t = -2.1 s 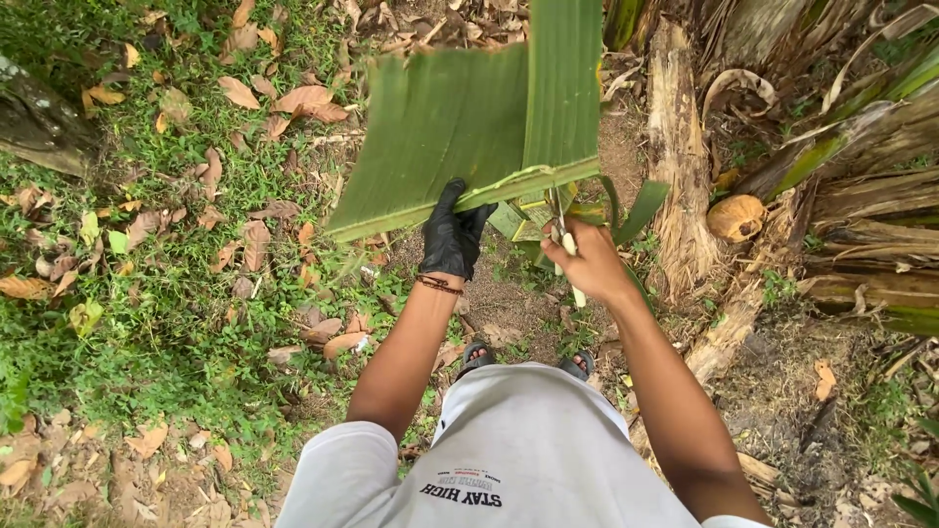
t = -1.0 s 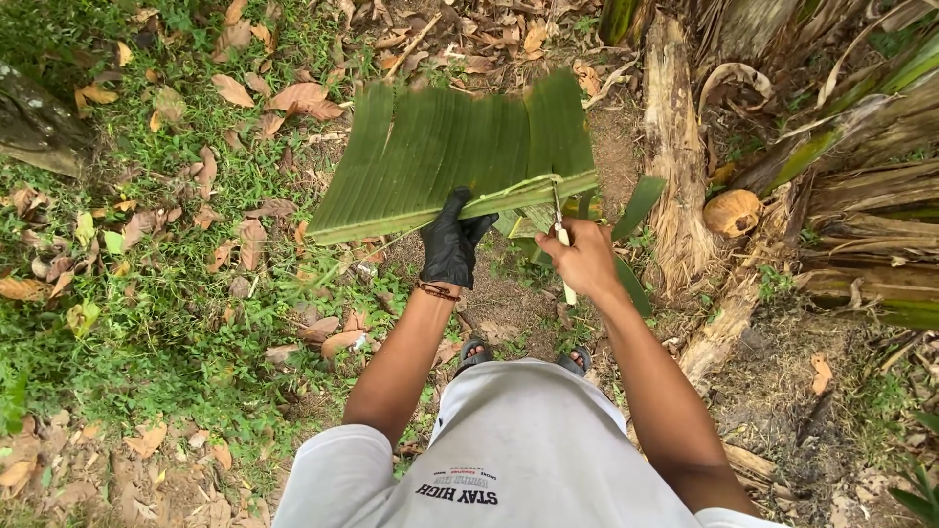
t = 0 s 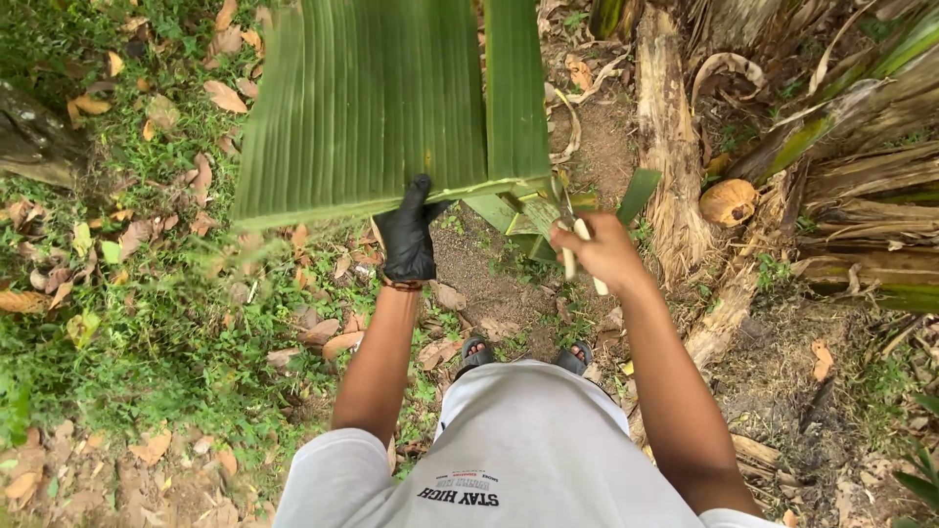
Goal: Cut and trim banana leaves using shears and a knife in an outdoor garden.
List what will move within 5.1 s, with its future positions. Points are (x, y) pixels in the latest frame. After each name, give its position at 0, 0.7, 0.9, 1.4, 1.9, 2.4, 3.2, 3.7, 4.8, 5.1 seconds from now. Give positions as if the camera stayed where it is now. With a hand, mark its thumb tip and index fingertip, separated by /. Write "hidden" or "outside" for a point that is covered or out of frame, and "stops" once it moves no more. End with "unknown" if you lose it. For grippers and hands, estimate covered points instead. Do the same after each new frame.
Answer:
large green banana leaf: (393, 106) (374, 93) (385, 89) (403, 90) (405, 93) (184, 216) (325, 151) (311, 127) (427, 130) (427, 130)
white-handled pruning shears: (572, 227) (570, 207) (576, 200) (576, 206) (566, 224) (756, 184) (601, 192) (581, 170) (534, 229) (541, 224)
narrow banana leaf strip: hidden hidden hidden hidden hidden (739, 129) (585, 164) (535, 185) hidden hidden
left hand: (422, 181)/(416, 175) (391, 177)/(384, 167) (379, 178)/(379, 168) (374, 185)/(370, 178) (382, 185)/(383, 179) (218, 240)/(225, 240) (385, 244)/(376, 236) (405, 223)/(405, 216) (437, 205)/(461, 196) (452, 211)/(465, 210)
right hand: (551, 231)/(558, 229) (570, 225)/(590, 192) (581, 219)/(596, 185) (575, 229)/(595, 185) (564, 236)/(586, 213) (730, 182)/(762, 171) (589, 193)/(597, 196) (573, 202)/(595, 152) (520, 240)/(538, 197) (530, 233)/(540, 211)

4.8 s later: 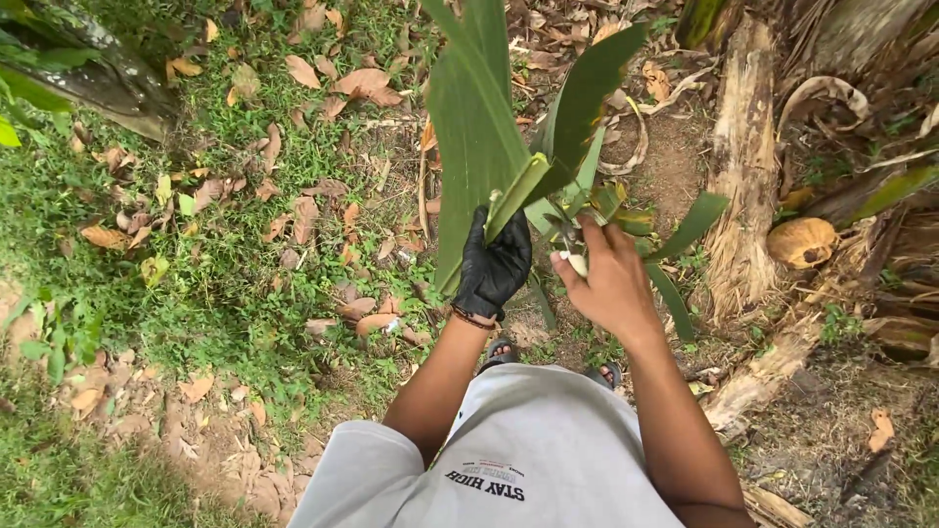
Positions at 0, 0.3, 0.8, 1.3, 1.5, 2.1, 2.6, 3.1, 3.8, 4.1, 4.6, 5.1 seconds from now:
large green banana leaf: (481, 132) (481, 131) (444, 119) (449, 120) (485, 130) (492, 127) (427, 128) (461, 132) (444, 133) (409, 119) (460, 128) (487, 167)
white-handled pruning shears: (572, 246) (580, 243) (581, 243) (574, 246) (573, 258) (588, 270) (582, 277) (570, 276) (572, 266) (568, 288) (574, 268) (576, 263)
left hand: (479, 207)/(505, 201) (494, 215)/(507, 215) (495, 209)/(501, 202) (488, 206)/(495, 203) (485, 204)/(495, 202) (500, 220)/(505, 214) (503, 240)/(496, 221) (487, 232)/(490, 223) (493, 237)/(496, 233) (486, 239)/(494, 228) (489, 223)/(495, 218) (513, 236)/(520, 235)
right hand: (557, 256)/(582, 215) (567, 250)/(582, 229) (563, 236)/(568, 258) (557, 245)/(574, 249) (553, 259)/(563, 261) (572, 265)/(570, 280) (566, 273)/(563, 283) (551, 264)/(553, 285) (563, 269)/(569, 267) (558, 294)/(568, 270) (561, 270)/(583, 257) (562, 258)/(572, 274)

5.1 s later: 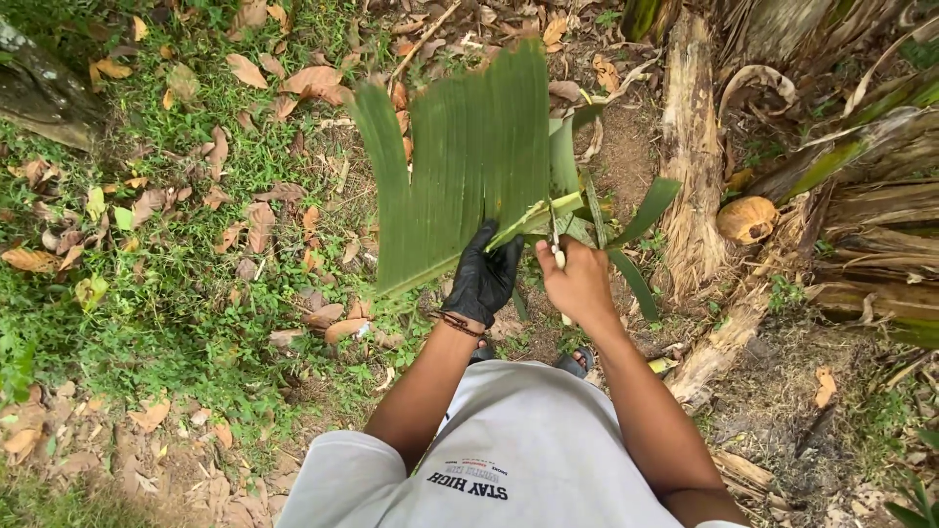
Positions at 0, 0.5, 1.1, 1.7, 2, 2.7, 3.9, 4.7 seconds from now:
large green banana leaf: (458, 158) (449, 146) (407, 138) (425, 138) (301, 158) (327, 147) (460, 118) (397, 191)
white-handled pruning shears: (556, 248) (571, 242) (555, 239) (555, 249) (582, 253) (593, 208) (510, 281) (436, 294)
left hand: (489, 226)/(495, 225) (473, 223)/(480, 219) (428, 243)/(429, 238) (411, 258)/(415, 252) (277, 279)/(285, 246) (374, 255)/(358, 247) (393, 214)/(411, 206) (381, 249)/(367, 240)
right hand: (542, 244)/(552, 260) (555, 238)/(554, 256) (534, 242)/(548, 236) (535, 247)/(552, 267) (564, 239)/(575, 265) (578, 212)/(589, 208) (493, 274)/(493, 265) (421, 305)/(427, 281)

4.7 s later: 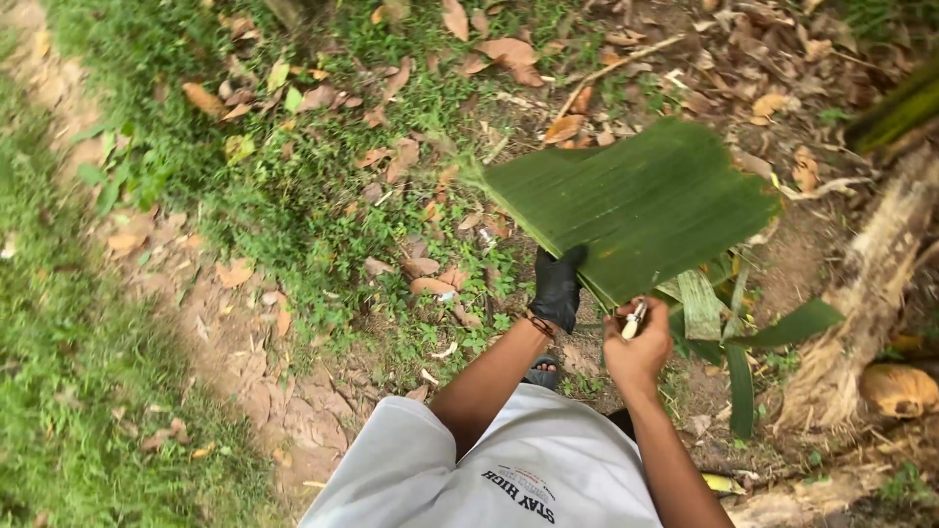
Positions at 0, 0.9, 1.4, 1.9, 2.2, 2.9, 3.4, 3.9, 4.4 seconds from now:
large green banana leaf: (631, 202) (606, 97) (492, 98) (585, 97) (700, 112) (910, 149) (868, 141) (879, 172) (892, 201)
white-handled pruning shears: (634, 320) (605, 296) (681, 270) (729, 284) (853, 304) outside (922, 313) (893, 326) (887, 323)
left hand: (583, 248)/(569, 232) (545, 246)/(552, 240) (510, 224)/(521, 214) (548, 237)/(543, 214) (600, 243)/(596, 227) (739, 266)/(737, 239) (712, 247)/(708, 234) (707, 239)/(690, 229) (721, 265)/(715, 238)
right hand: (610, 321)/(632, 303) (590, 288)/(615, 276) (657, 259)/(674, 249) (703, 295)/(717, 284) (827, 309)/(825, 299) (927, 338)/(921, 352) (892, 311)/(897, 322) (864, 324)/(863, 324) (869, 342)/(861, 326)

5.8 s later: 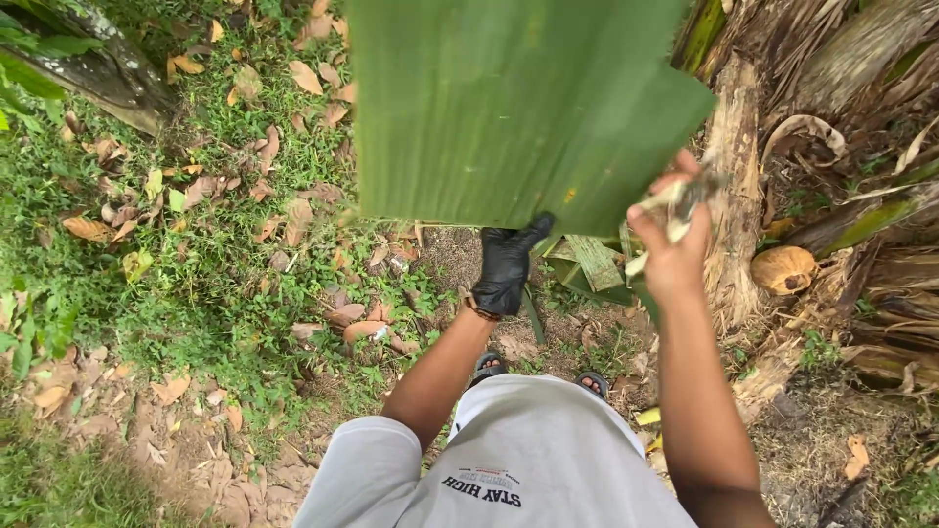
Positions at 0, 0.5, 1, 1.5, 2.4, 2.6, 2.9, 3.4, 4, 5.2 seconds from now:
large green banana leaf: (514, 110) (620, 101) (601, 127) (549, 151) (525, 122) (517, 109) (525, 106) (527, 136) (544, 130) (528, 128)
white-handled pruning shears: (678, 205) (714, 194) (774, 144) (719, 235) (615, 235) (610, 238) (607, 242) (621, 259) (609, 260) (650, 243)
left hand: (547, 223)/(537, 205) (501, 214)/(507, 211) (499, 227)/(499, 193) (505, 227)/(519, 234) (484, 216)/(479, 225) (483, 212)/(477, 216) (483, 211)/(478, 214) (478, 216)/(476, 214) (478, 207)/(478, 193) (463, 204)/(467, 194)
right hand: (643, 209)/(668, 183) (665, 184)/(705, 156) (713, 159)/(759, 123) (699, 222)/(721, 196) (597, 248)/(613, 243) (590, 243)/(606, 245) (586, 248)/(604, 257) (598, 258)/(611, 277) (596, 255)/(598, 273) (631, 217)/(680, 206)

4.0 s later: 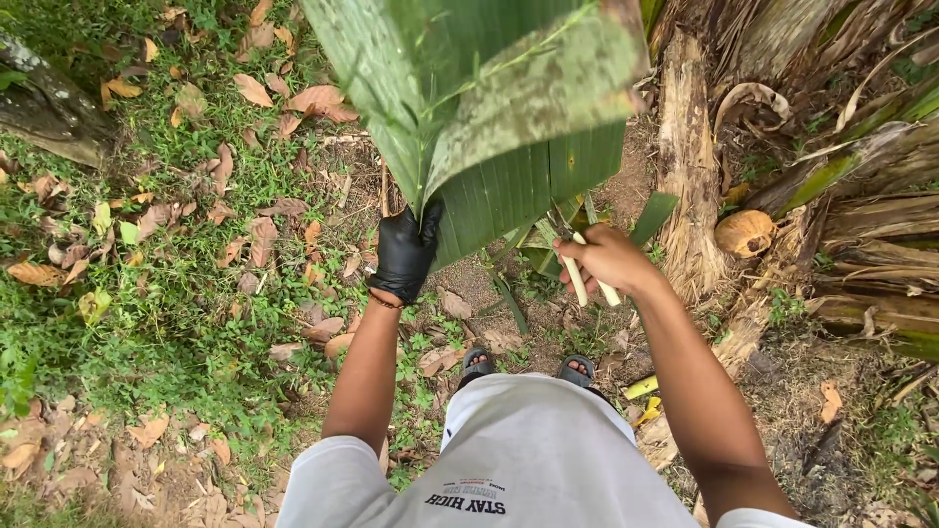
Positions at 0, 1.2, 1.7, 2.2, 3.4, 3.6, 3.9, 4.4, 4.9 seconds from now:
large green banana leaf: (491, 125) (478, 123) (473, 159) (490, 197) (472, 153) (475, 142) (471, 141) (465, 146) (477, 150)
white-handled pruning shears: (572, 246) (605, 228) (566, 226) (576, 185) (540, 245) (542, 251) (535, 252) (522, 261) (534, 287)
left hand: (435, 209)/(433, 194) (422, 206)/(426, 195) (421, 208)/(420, 193) (471, 230)/(487, 236) (423, 222)/(430, 218) (419, 227)/(417, 228) (415, 229)/(406, 236) (416, 234)/(419, 237) (404, 222)/(397, 216)
right hand: (559, 243)/(563, 261) (584, 204)/(628, 189) (564, 216)/(564, 204) (570, 177)/(594, 159) (517, 254)/(525, 246) (519, 258)/(526, 267) (512, 253)/(528, 271) (504, 270)/(518, 270) (515, 292)/(528, 307)

